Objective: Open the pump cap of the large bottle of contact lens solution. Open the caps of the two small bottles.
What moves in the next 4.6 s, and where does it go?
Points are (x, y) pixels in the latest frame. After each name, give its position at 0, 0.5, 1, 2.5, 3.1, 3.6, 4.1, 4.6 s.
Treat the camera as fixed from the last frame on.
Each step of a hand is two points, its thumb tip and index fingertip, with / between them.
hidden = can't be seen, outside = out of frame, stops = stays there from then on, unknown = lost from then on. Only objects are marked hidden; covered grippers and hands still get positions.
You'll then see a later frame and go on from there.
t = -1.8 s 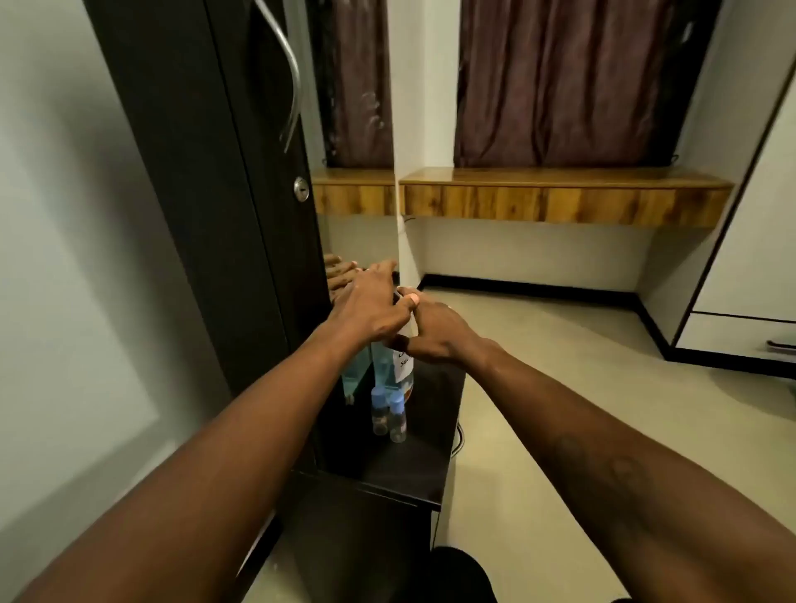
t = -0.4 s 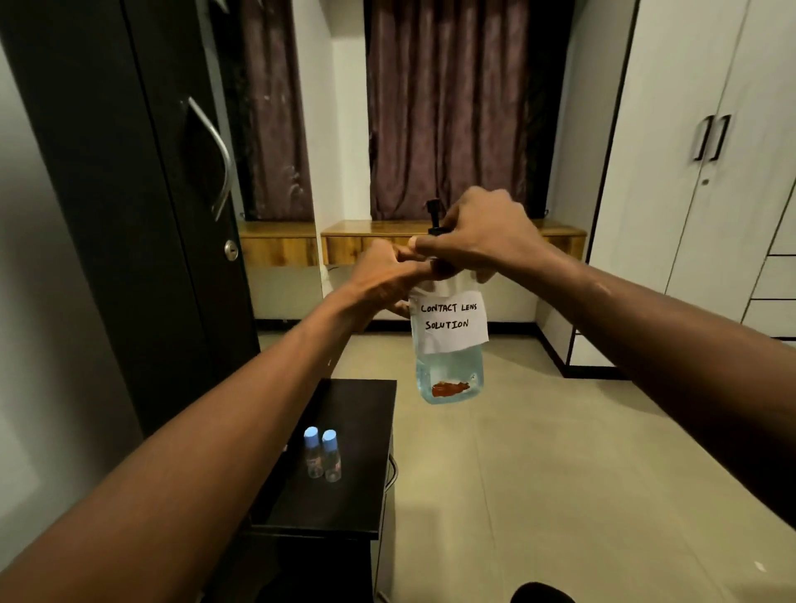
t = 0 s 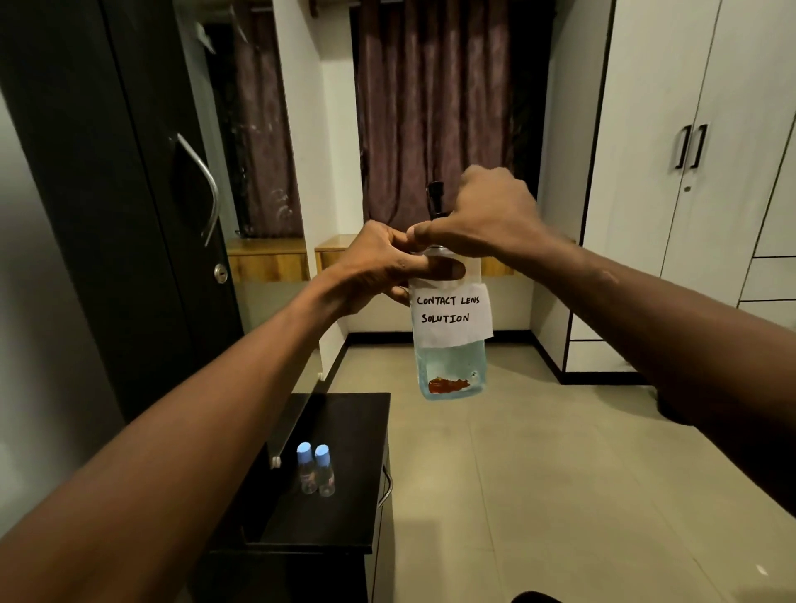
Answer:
large labeled solution bottle: (449, 324) (415, 326) (365, 334) (332, 362) (326, 362) (322, 354) (313, 348) (313, 348)
black pump cap with tube: (437, 206) (414, 235) (369, 261) (371, 369) (350, 412) (345, 423) stops
small clear bottle: (326, 480) (326, 480) (326, 480) (326, 480) (326, 480) (326, 480) (323, 460) (341, 387)
small blue cap: (322, 454) (322, 454) (322, 454) (322, 454) (322, 454) (322, 454) (319, 434) (350, 367)
left hand: (447, 276)/(441, 264) (420, 292)/(413, 273) (376, 314)/(367, 295) (347, 340)/(328, 342) (344, 338)/(311, 339) (334, 335)/(296, 331) (323, 376)/(296, 362) (349, 382)/(327, 351)
right hand: (406, 222)/(459, 218) (379, 256)/(406, 262) (351, 275)/(370, 245) (373, 381)/(363, 366) (355, 435)/(337, 412) (373, 426)/(345, 405) (316, 437)/(310, 430) (346, 369)/(341, 357)

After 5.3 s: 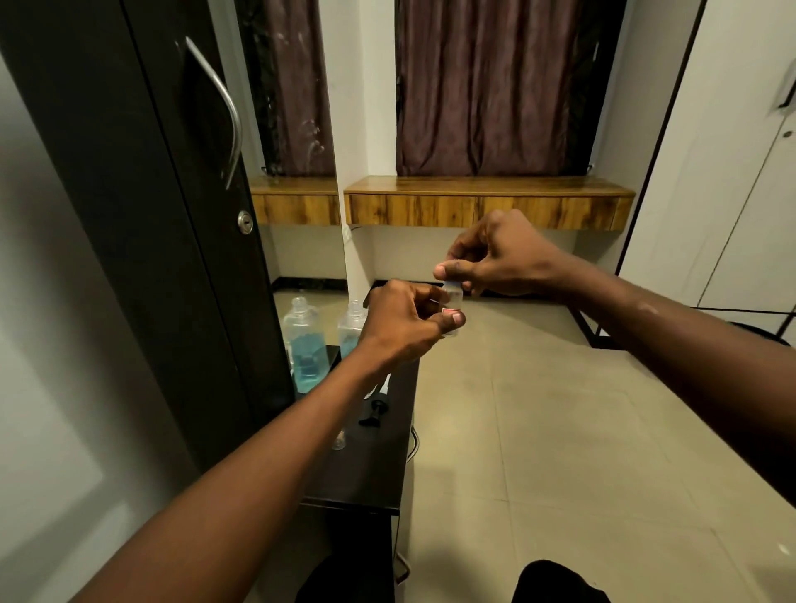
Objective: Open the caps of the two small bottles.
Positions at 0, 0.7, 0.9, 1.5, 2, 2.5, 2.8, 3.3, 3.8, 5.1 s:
small clear bottle: (450, 305) (454, 304) (451, 306) (427, 349) (372, 430) (369, 443) stops
small clear bottle: (340, 440) (340, 440) (340, 440) (340, 440) (340, 440) (340, 440) (340, 440) (336, 429) (384, 319) (445, 284)
small blue cap: (418, 320) (456, 273) (455, 275) (433, 299) (393, 409) (383, 433) stops
small blue cap: (334, 413) (334, 413) (334, 413) (334, 413) (334, 413) (334, 413) (334, 413) (357, 362) (386, 297) (454, 258)
left hand: (458, 318)/(443, 298) (463, 321)/(450, 298) (460, 322)/(448, 300) (424, 362)/(434, 341) (384, 448)/(375, 425) (378, 462)/(368, 436) (348, 453)/(339, 435) (343, 429)/(324, 407) (405, 316)/(382, 293) (456, 293)/(442, 273)
right hand: (438, 269)/(448, 270) (448, 275)/(447, 271) (439, 286)/(432, 262) (437, 298)/(421, 288) (396, 417)/(391, 410) (390, 446)/(390, 437) (375, 408)/(375, 396) (328, 414)/(320, 402) (380, 285)/(378, 277) (473, 258)/(440, 257)

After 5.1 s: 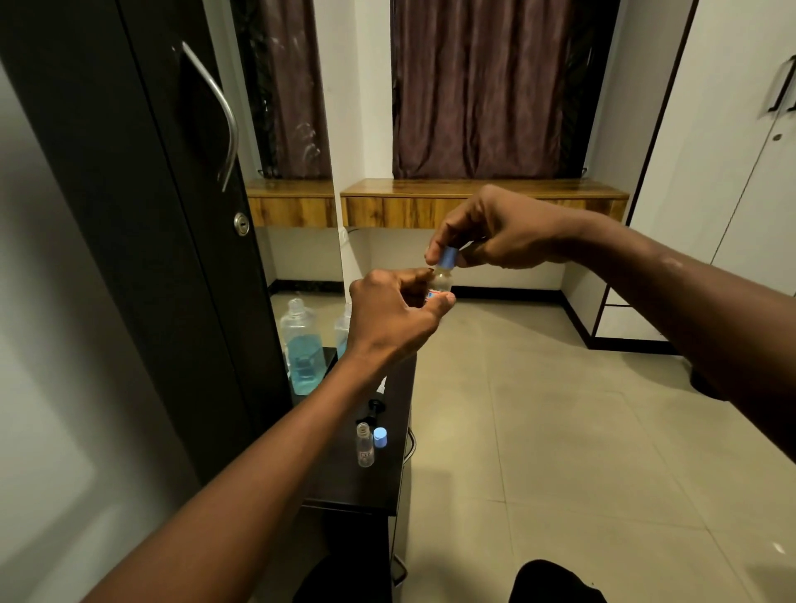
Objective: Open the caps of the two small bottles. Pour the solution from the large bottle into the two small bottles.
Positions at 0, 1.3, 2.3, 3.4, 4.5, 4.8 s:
large labeled solution bottle: (343, 333) (343, 333) (343, 333) (380, 289) (507, 375) (519, 373)
small clear bottle: (364, 446) (364, 446) (364, 446) (364, 446) (362, 439) (377, 393)
small clear bottle: (439, 283) (330, 437) stops
small blue cap: (448, 257) (340, 409) (341, 424) stops
left hand: (451, 292)/(437, 273) (338, 449)/(331, 426) (356, 347)/(322, 318) (385, 281)/(363, 244) (385, 436)/(362, 432) (395, 399)/(383, 384)
right hand: (467, 258)/(434, 258) (348, 411)/(336, 403) (372, 327)/(374, 307) (390, 297)/(380, 249) (480, 363)/(495, 317) (477, 374)/(496, 321)

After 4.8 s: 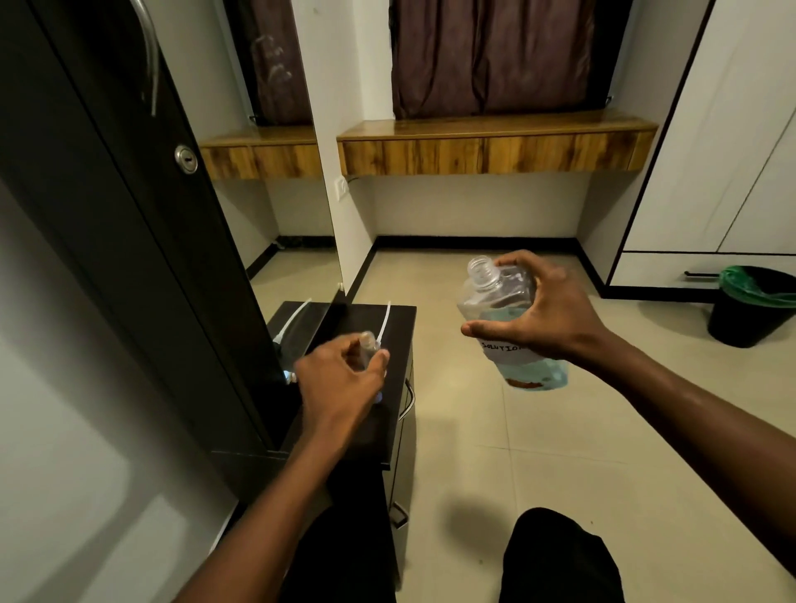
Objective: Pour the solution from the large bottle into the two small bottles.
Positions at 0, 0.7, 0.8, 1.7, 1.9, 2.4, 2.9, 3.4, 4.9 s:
large labeled solution bottle: (511, 327) (507, 288) (506, 288) (504, 293) stops
small clear bottle: (366, 351) (438, 304) (440, 305) (437, 315) (435, 317) (434, 320) stops
left hand: (382, 356)/(370, 342) (461, 303)/(446, 279) (462, 303)/(447, 277) (457, 317)/(440, 286) (456, 319)/(438, 289) (454, 324)/(437, 292) (453, 323)/(436, 290) (453, 325)/(436, 293) (457, 325)/(441, 296)
right hand: (468, 329)/(492, 269) (488, 324)/(493, 253) (490, 324)/(492, 253) (501, 326)/(481, 258) (499, 325)/(480, 258) (497, 329)/(475, 261) (497, 328)/(474, 261) (497, 329)/(472, 260) (500, 330)/(478, 263)

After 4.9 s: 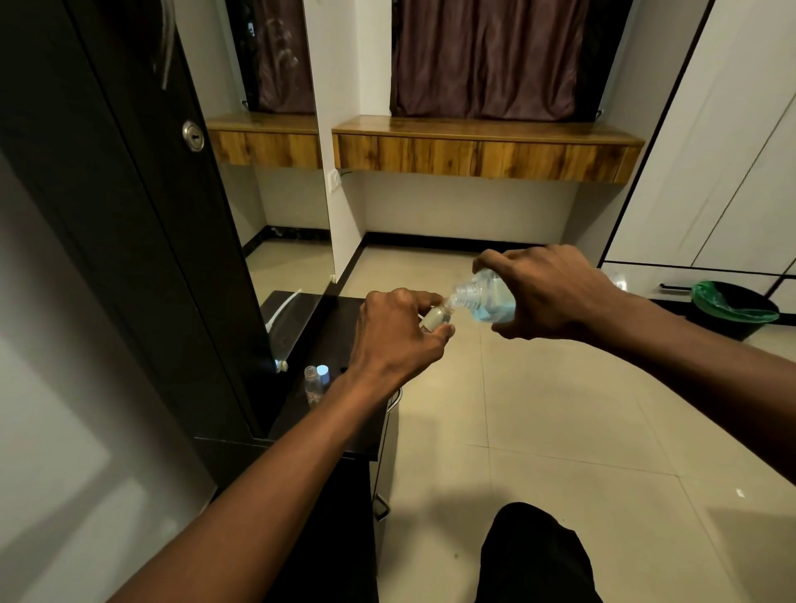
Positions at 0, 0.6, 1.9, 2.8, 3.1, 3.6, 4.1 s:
large labeled solution bottle: (499, 296) (484, 328) (449, 342) (455, 322) (462, 284) (471, 277) (472, 279)
small clear bottle: (434, 318) (392, 337) (338, 399) stops
small clear bottle: (312, 385) (312, 385) (306, 387) (332, 327) (380, 291) (398, 297) (399, 303)
left hand: (454, 319)/(439, 291) (412, 342)/(395, 318) (319, 386)/(309, 385) (356, 326)/(332, 304) (405, 296)/(387, 268) (424, 302)/(406, 269) (425, 310)/(407, 275)
right hand: (495, 327)/(478, 261) (441, 323)/(467, 264) (409, 339)/(436, 285) (419, 331)/(437, 271) (436, 316)/(444, 245) (458, 312)/(453, 242) (465, 311)/(447, 245)

